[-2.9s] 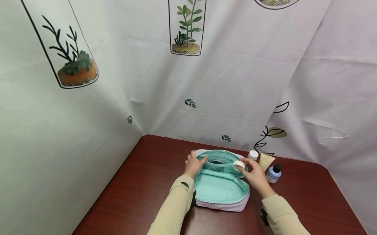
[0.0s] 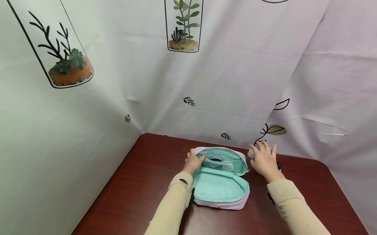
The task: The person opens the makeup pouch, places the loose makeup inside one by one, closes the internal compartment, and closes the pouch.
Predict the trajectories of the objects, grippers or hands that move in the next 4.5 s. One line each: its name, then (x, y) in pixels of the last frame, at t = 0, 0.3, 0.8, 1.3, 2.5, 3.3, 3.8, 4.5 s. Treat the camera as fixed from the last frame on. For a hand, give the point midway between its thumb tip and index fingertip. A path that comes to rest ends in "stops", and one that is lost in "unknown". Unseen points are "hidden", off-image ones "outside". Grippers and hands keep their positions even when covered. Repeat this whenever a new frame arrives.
clear bottle with white cap: (251, 155) (250, 156) (251, 157) (245, 141) (209, 173) (210, 178) stops
right hand: (251, 154) (250, 156) (251, 153) (254, 140) (217, 175) (220, 180) (258, 149) (262, 162)

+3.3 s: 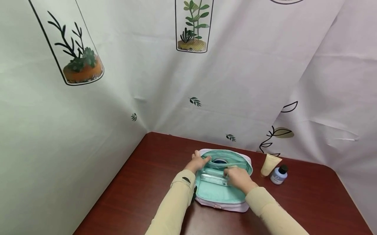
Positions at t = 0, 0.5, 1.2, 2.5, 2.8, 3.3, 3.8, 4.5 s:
pale yellow tube with gold cap: (270, 165) (270, 165) (266, 167) (236, 177) (220, 182) (214, 187) stops
right hand: (225, 181) (265, 151) (268, 164) (245, 173) (231, 181) (224, 189) (239, 175) (281, 171)

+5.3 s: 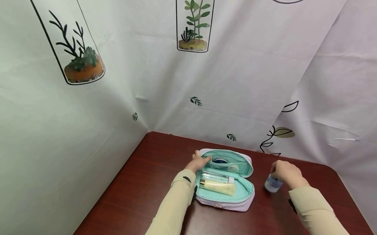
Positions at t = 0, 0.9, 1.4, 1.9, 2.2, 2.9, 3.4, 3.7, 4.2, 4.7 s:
blue bottle with black cap: (273, 183) (221, 183) (213, 193) (220, 194) stops
left hand: (202, 155) (202, 155) (202, 155) (202, 155) (201, 155) (242, 170) (249, 170) (247, 171) (244, 169) (237, 169)
right hand: (273, 178) (230, 187) (221, 198) (234, 174) (250, 163) (248, 163) (251, 168) stops

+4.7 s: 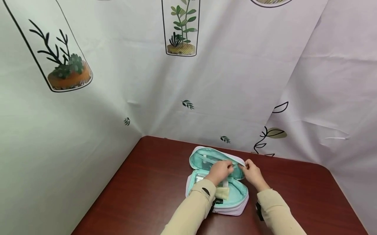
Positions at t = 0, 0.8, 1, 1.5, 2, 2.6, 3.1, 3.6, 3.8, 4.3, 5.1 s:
left hand: (229, 170) (207, 167) (201, 166) (188, 162) (189, 160) (189, 165) (189, 156) (190, 173) (190, 179) (209, 171) (211, 181)
right hand: (242, 169) (242, 167) (242, 167) (242, 168) (241, 170) (242, 180) (246, 164) (247, 174) (247, 180) (246, 182) (238, 171)

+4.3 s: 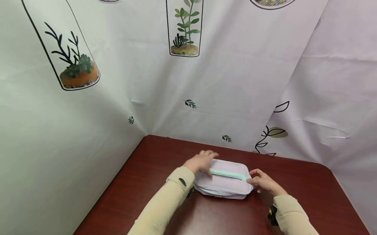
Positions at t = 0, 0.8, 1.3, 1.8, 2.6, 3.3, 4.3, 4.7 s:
left hand: (211, 169) (213, 178) (213, 178) (213, 178) (213, 177) stops
right hand: (247, 180) (240, 170) (240, 170) (239, 171) (248, 171) (255, 182) (235, 207) (219, 205)

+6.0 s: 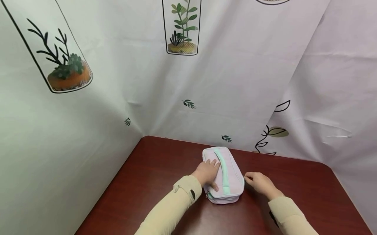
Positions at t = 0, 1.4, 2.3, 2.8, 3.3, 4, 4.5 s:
left hand: (217, 178) (218, 178) (224, 171) (225, 173) (206, 192) (211, 164) unknown
right hand: (244, 183) (244, 196) (248, 192) (240, 196) (249, 165) (239, 192) (251, 167)

